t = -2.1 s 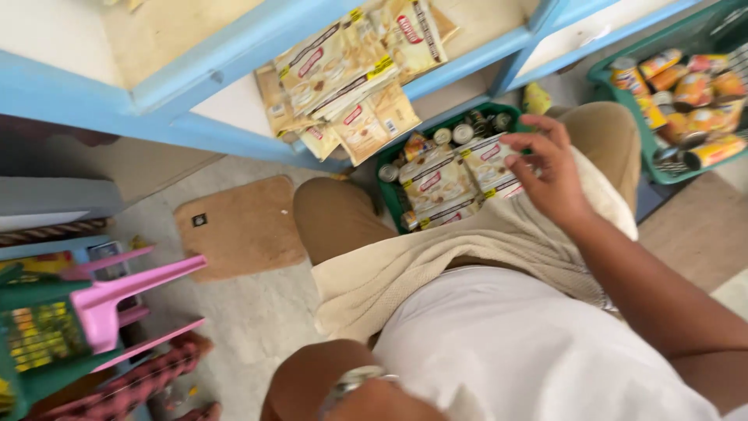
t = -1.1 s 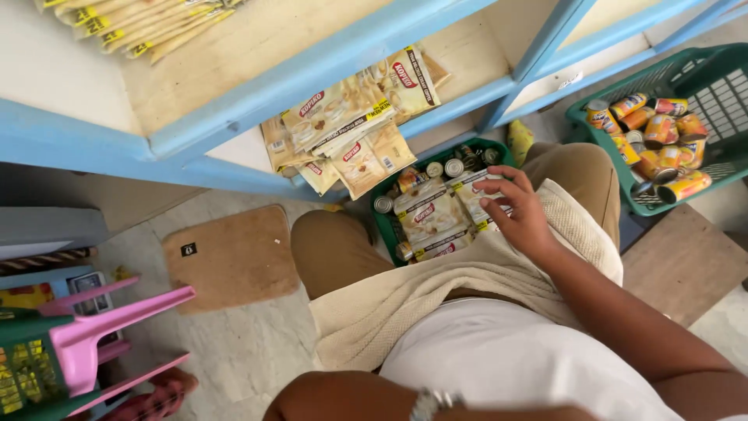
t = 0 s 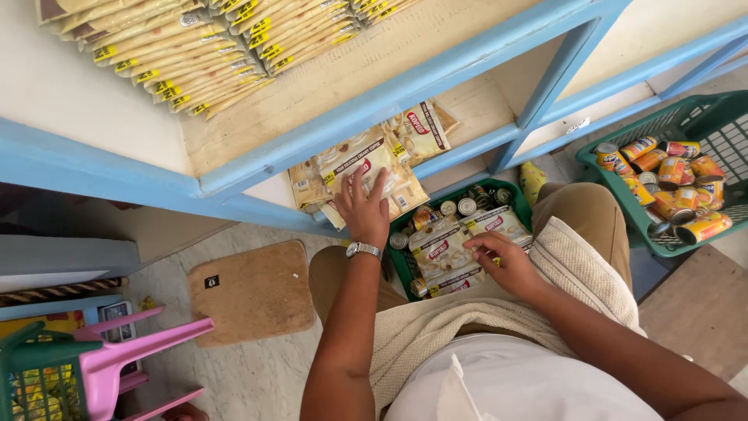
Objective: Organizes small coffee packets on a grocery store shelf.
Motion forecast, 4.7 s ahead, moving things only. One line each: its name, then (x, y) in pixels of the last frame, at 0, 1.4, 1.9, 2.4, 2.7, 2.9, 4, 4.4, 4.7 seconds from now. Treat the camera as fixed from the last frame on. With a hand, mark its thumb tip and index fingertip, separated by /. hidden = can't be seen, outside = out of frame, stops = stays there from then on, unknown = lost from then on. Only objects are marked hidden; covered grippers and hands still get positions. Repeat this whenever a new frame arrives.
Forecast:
cream Kopiko coffee sachet strip: (365, 173) (429, 241) (463, 239) (457, 217) (485, 227) (477, 229) (466, 209) (462, 215) (469, 234)
left hand: (383, 202)/(384, 171) (394, 248)/(387, 237) (439, 281)/(412, 236) (420, 247)/(422, 236) (438, 247)/(437, 237) (436, 245)/(428, 246) (434, 245)/(416, 219) (433, 248)/(425, 227) (431, 244)/(427, 234)
right hand: (476, 256)/(466, 245) (475, 263)/(463, 252) (487, 221)/(474, 213) (485, 236)/(472, 219) (486, 229)/(479, 216) (484, 230)/(478, 220) (482, 231)/(473, 211) (477, 240)/(470, 214) (477, 239)/(472, 225)

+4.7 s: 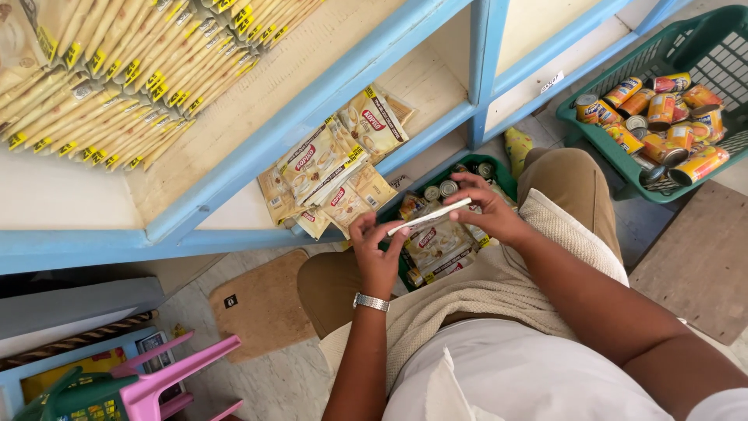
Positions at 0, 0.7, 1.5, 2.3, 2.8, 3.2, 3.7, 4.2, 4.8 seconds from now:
cream Kopiko coffee sachet strip: (429, 218) (433, 208) (437, 237) (423, 221) (444, 219) (438, 222) (434, 210) (419, 212) (291, 122)
left hand: (404, 230)/(399, 221) (420, 248)/(415, 234) (397, 235)/(417, 232) (405, 243)/(400, 217) (414, 240)/(414, 220) (419, 233)/(421, 220) (417, 244)/(413, 212) (408, 255)/(392, 216) (304, 201)/(273, 146)
right hand: (452, 217)/(446, 204) (454, 211)/(446, 199) (458, 207)/(448, 198) (452, 211)/(442, 195) (465, 203)/(465, 185) (459, 208)/(454, 197) (467, 232)/(462, 206) (465, 244)/(455, 199) (395, 167)/(380, 86)

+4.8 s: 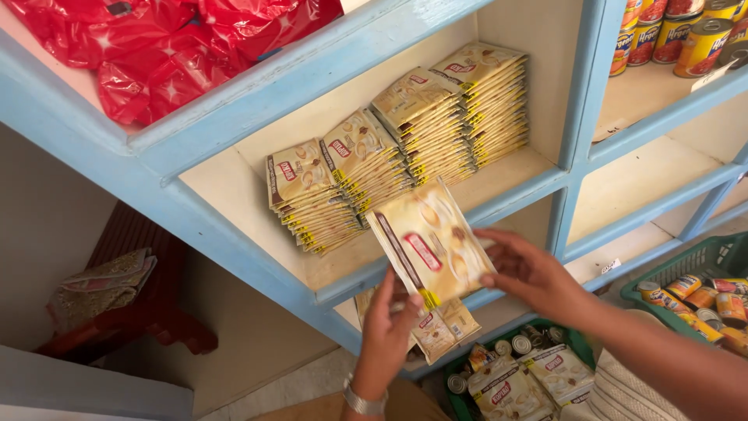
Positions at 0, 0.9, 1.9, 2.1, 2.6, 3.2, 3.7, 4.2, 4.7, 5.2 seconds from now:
cream Kopiko coffee sachet strip: (430, 243) (353, 155) (349, 144) (342, 152) stops
cream Kopiko coffee sachet strip: (412, 290) (412, 290) (412, 290) (412, 290) (412, 290) (412, 290) (412, 290) (420, 284) (448, 299) (463, 329)
left hand: (420, 298)/(400, 260) (348, 188)/(336, 170) (349, 182)/(336, 161) (350, 188)/(335, 161) (387, 246)/(389, 222) (459, 334)/(458, 313) (434, 338)/(422, 309) (422, 320)/(411, 293) (475, 355)/(463, 323) (439, 357)/(445, 354)
right hand: (487, 282)/(477, 232) (389, 166)/(375, 150) (394, 167)/(383, 144) (412, 163)/(395, 126) (469, 245)/(457, 224) (496, 343)/(483, 322) (488, 355)/(473, 337) (485, 357)/(469, 339) (473, 327)/(472, 318) (494, 336)/(488, 324)

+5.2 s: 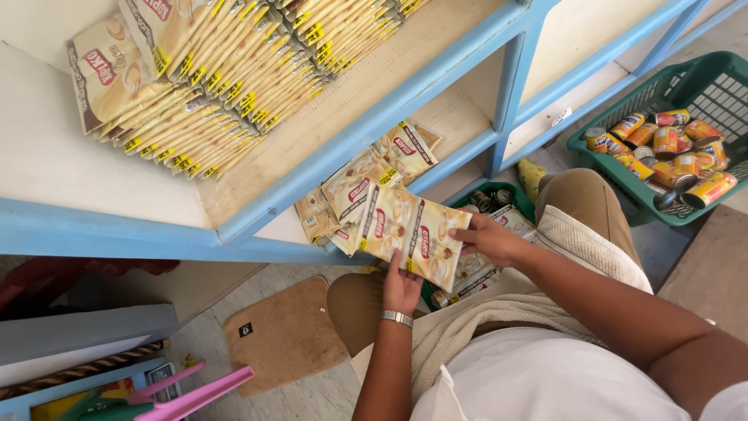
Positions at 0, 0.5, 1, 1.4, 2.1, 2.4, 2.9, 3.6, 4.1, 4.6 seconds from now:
cream Kopiko coffee sachet strip: (413, 235) (436, 234) (471, 242) (487, 244) (479, 226) (474, 221) (472, 215) (464, 233) (471, 243) (467, 260)
left hand: (397, 252)/(404, 247) (425, 258)/(417, 239) (443, 259)/(441, 253) (456, 253)/(450, 251) (457, 267)/(420, 226) (455, 263)/(419, 219) (449, 257)/(443, 235) (444, 267)/(441, 245) (438, 259)/(436, 249) (427, 257)/(430, 260)
right hand: (450, 230)/(445, 216) (487, 245)/(480, 230) (486, 243)/(475, 228) (489, 242)/(475, 239) (489, 235)/(476, 229) (486, 237)/(488, 206) (488, 241)/(477, 222) (476, 250)/(463, 231) (475, 246)/(468, 239) (475, 246)/(474, 235)

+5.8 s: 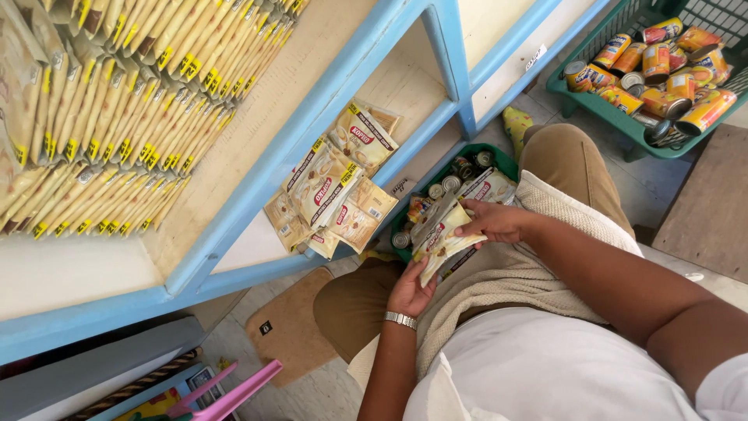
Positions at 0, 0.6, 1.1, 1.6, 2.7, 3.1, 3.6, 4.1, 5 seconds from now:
cream Kopiko coffee sachet strip: (445, 236) (446, 248) (436, 237) (420, 211) (418, 218) (425, 226) (436, 237) (401, 234) (244, 218)
left hand: (423, 260)/(426, 253) (404, 250)/(424, 246) (410, 248)/(405, 228) (396, 224)/(401, 213) (411, 242)/(404, 225) (413, 245)/(410, 233) (415, 255)/(416, 233) (378, 260)/(375, 235) (266, 301)/(214, 254)
right hand: (457, 231)/(449, 210) (461, 245)/(438, 225) (451, 207)/(441, 205) (450, 200)/(438, 196) (448, 225)/(437, 211) (447, 217)/(436, 202) (433, 211)/(433, 181) (445, 248)/(437, 215) (323, 234)/(300, 228)

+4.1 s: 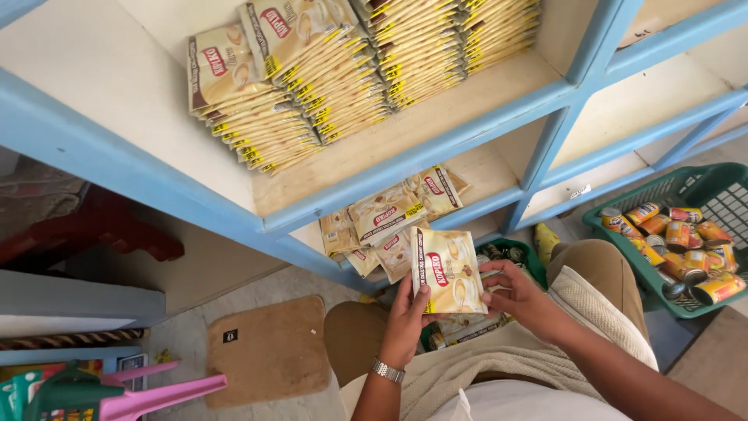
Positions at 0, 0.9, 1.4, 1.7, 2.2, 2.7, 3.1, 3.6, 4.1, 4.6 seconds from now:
cream Kopiko coffee sachet strip: (448, 271) (370, 194) (259, 107) (229, 91) (222, 69) (223, 65) (234, 65) stops
left hand: (425, 285)/(423, 265) (370, 262)/(334, 213) (255, 161)/(238, 127) (218, 137)/(214, 118) (230, 127)/(239, 112) (301, 126)/(242, 80) (304, 120)/(258, 73) (315, 121)/(265, 74) (348, 152)/(303, 107) (458, 289)/(460, 267)
right hand: (485, 296)/(483, 268) (434, 227)/(420, 215) (327, 113)/(305, 105) (274, 97)/(258, 77) (276, 94)/(253, 73) (288, 89)/(263, 57) (306, 71)/(300, 60) (322, 66)/(314, 56) (376, 158)/(351, 135) (504, 289)/(494, 271)

